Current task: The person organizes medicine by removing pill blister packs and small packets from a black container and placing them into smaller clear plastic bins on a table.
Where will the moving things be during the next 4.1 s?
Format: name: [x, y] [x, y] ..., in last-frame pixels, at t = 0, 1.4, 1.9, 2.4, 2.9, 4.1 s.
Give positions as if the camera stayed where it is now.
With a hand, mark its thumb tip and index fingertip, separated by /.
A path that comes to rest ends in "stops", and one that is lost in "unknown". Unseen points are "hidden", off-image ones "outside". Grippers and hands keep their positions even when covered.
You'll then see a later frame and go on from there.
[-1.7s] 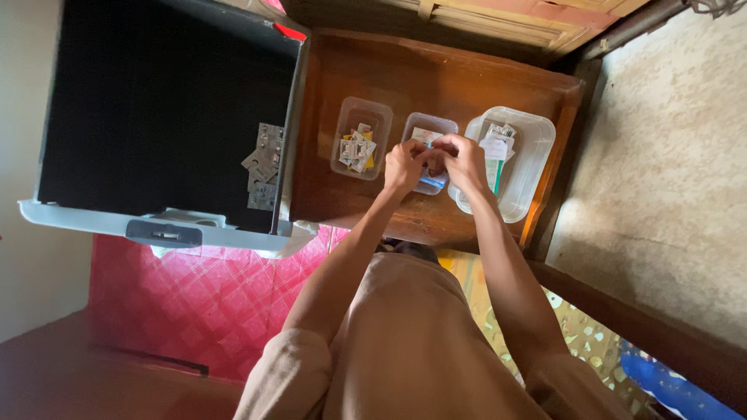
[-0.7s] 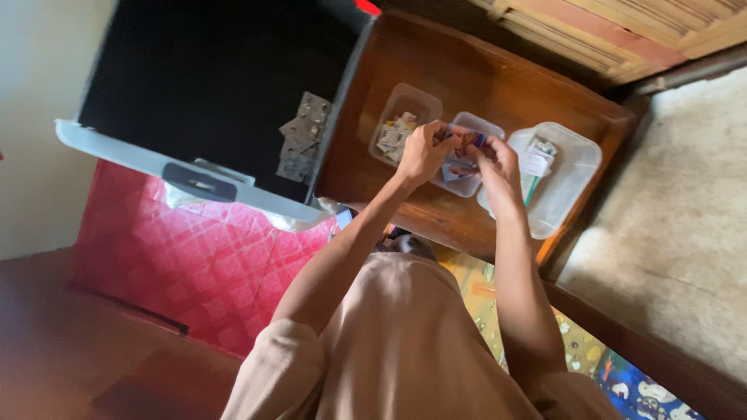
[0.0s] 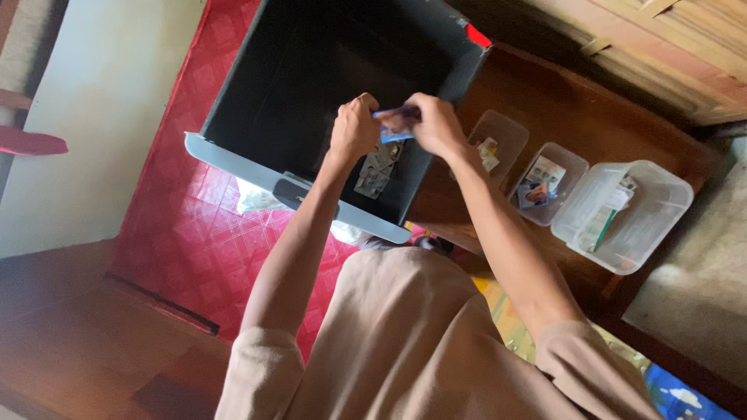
blue packet with a face picture: [397, 123] [388, 171] stops
left hand: [375, 119]/[375, 108] [392, 136]/[385, 135] [495, 137]/[497, 133] [613, 210]/[611, 207] [640, 220]/[634, 215] [626, 203]/[607, 207]
right hand: [411, 121]/[406, 109] [402, 137]/[398, 138] [533, 141]/[516, 141] [652, 216]/[649, 214] [672, 235]/[664, 231] [627, 227]/[633, 221]

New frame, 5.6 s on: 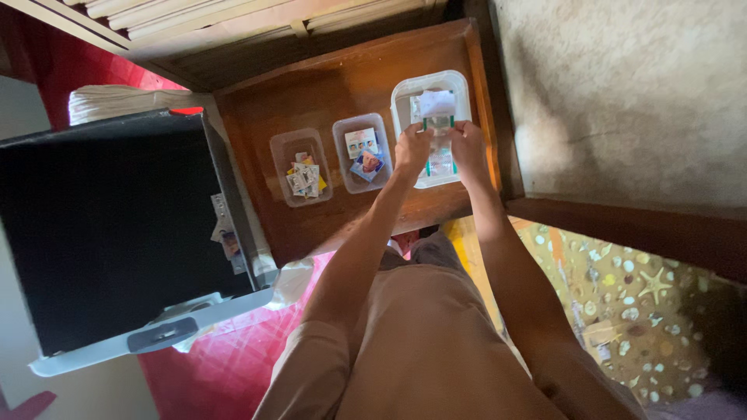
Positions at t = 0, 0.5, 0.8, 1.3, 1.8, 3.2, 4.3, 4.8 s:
green-edged blister strip with white label: [439, 134] [450, 121] [459, 124] [467, 132] [469, 131] [319, 151] [180, 218] [157, 240]
left hand: [431, 129]/[422, 126] [445, 124]/[436, 122] [449, 117]/[444, 118] [463, 125]/[457, 127] [462, 134]/[457, 137] [312, 172]/[306, 167] [164, 219]/[168, 216] [145, 242]/[144, 236]
right hand: [449, 128]/[446, 127] [455, 128]/[457, 129] [463, 129]/[466, 127] [477, 116]/[472, 124] [475, 127]/[470, 130] [323, 150]/[323, 155] [178, 212]/[183, 215] [155, 235]/[159, 235]

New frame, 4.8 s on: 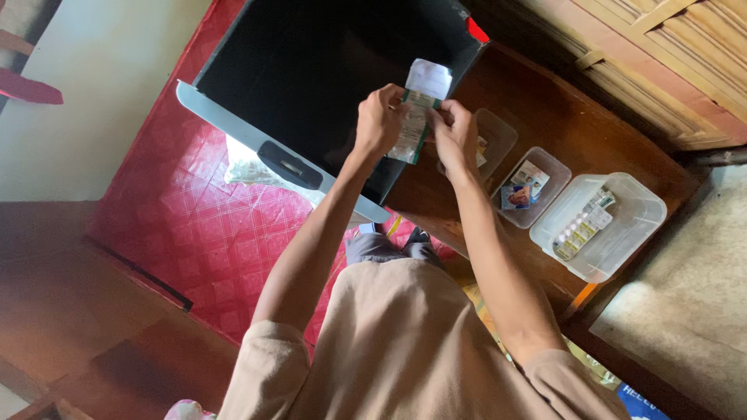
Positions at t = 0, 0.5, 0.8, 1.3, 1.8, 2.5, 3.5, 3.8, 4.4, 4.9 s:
green-edged blister strip with white label: [417, 112] [384, 117] [387, 130] [392, 141] stops
blue packet with a face picture: [517, 196] [517, 196] [517, 196] [517, 196] [517, 196] [517, 196] hidden hidden [533, 201] [534, 202]
left hand: [406, 104]/[406, 98] [368, 100]/[367, 100] [379, 106]/[373, 110] [393, 113]/[389, 118] [395, 111]/[393, 109] [452, 101]/[451, 103] [556, 194]/[542, 204] [551, 187]/[536, 210] [541, 185]/[546, 206] [539, 187]/[542, 208]
right hand: [430, 111]/[427, 112] [390, 116]/[403, 108] [387, 129]/[397, 132] [382, 136]/[405, 138] [389, 132]/[410, 128] [452, 128]/[468, 110] [565, 200]/[561, 195] [551, 204]/[547, 199] [554, 203]/[567, 196] [564, 201]/[560, 204]

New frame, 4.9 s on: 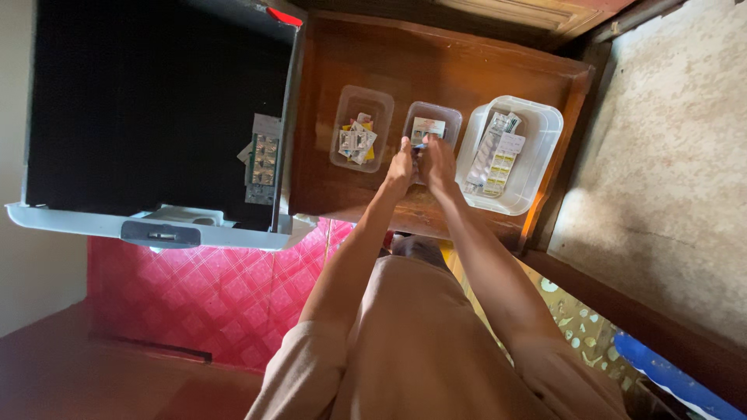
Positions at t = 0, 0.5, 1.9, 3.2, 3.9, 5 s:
blue packet with a face picture: [418, 149] [423, 138] [224, 113] [220, 159] hidden [213, 152]
left hand: [404, 138]/[420, 156] [420, 143]/[422, 144] [167, 115]/[166, 98] [214, 153]/[206, 147] [198, 112]/[201, 111] [334, 141]/[338, 134]
right hand: [426, 144]/[426, 147] [437, 138]/[436, 132] [213, 118]/[198, 104] [212, 149]/[217, 148] [205, 125]/[194, 115] [327, 140]/[330, 118]

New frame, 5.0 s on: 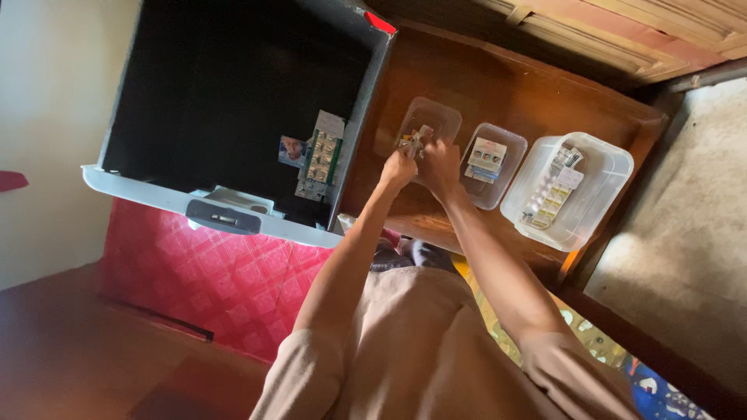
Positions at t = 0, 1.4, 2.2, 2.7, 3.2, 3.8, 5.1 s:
small silver blister pack: [413, 144] [427, 146] [433, 146] [433, 144] [415, 126] [270, 124] [281, 164]
left hand: [409, 159]/[412, 152] [426, 150]/[428, 145] [432, 155]/[426, 140] [423, 146]/[419, 136] [390, 131]/[394, 123] [228, 118]/[230, 114] [280, 139]/[278, 140]
right hand: [413, 160]/[421, 139] [435, 149]/[435, 143] [440, 151]/[437, 146] [440, 148]/[437, 143] [425, 127]/[417, 125] [272, 120]/[264, 113] [260, 138]/[264, 140]

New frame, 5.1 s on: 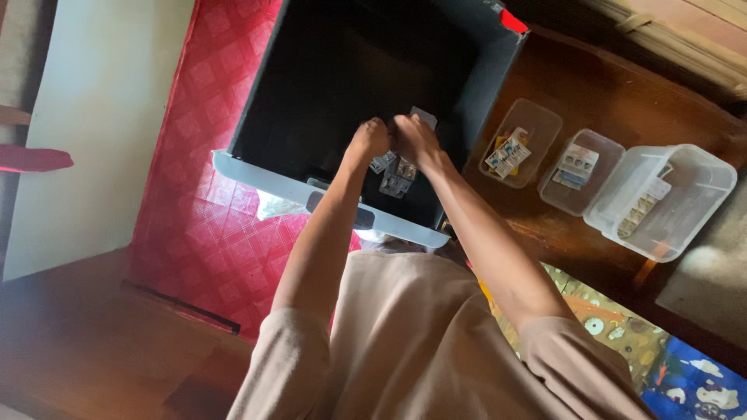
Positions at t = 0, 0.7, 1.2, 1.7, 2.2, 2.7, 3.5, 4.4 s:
white printed medicine packet: [578, 161] [578, 161] [578, 161] [578, 161] [578, 161] [579, 160] [552, 163] [585, 153]
left hand: [387, 136]/[382, 137] [478, 109]/[474, 106] [588, 136]/[577, 132] [609, 155]/[604, 154] [601, 170]/[603, 167] [608, 175]/[600, 174] [585, 164]/[585, 177] [626, 166]/[621, 172]
right hand: [395, 133]/[397, 135] [505, 113]/[495, 113] [595, 139]/[588, 137] [634, 161]/[624, 161] [635, 180]/[628, 176] [621, 175]/[633, 158] [604, 178]/[618, 156] [648, 166]/[655, 167]

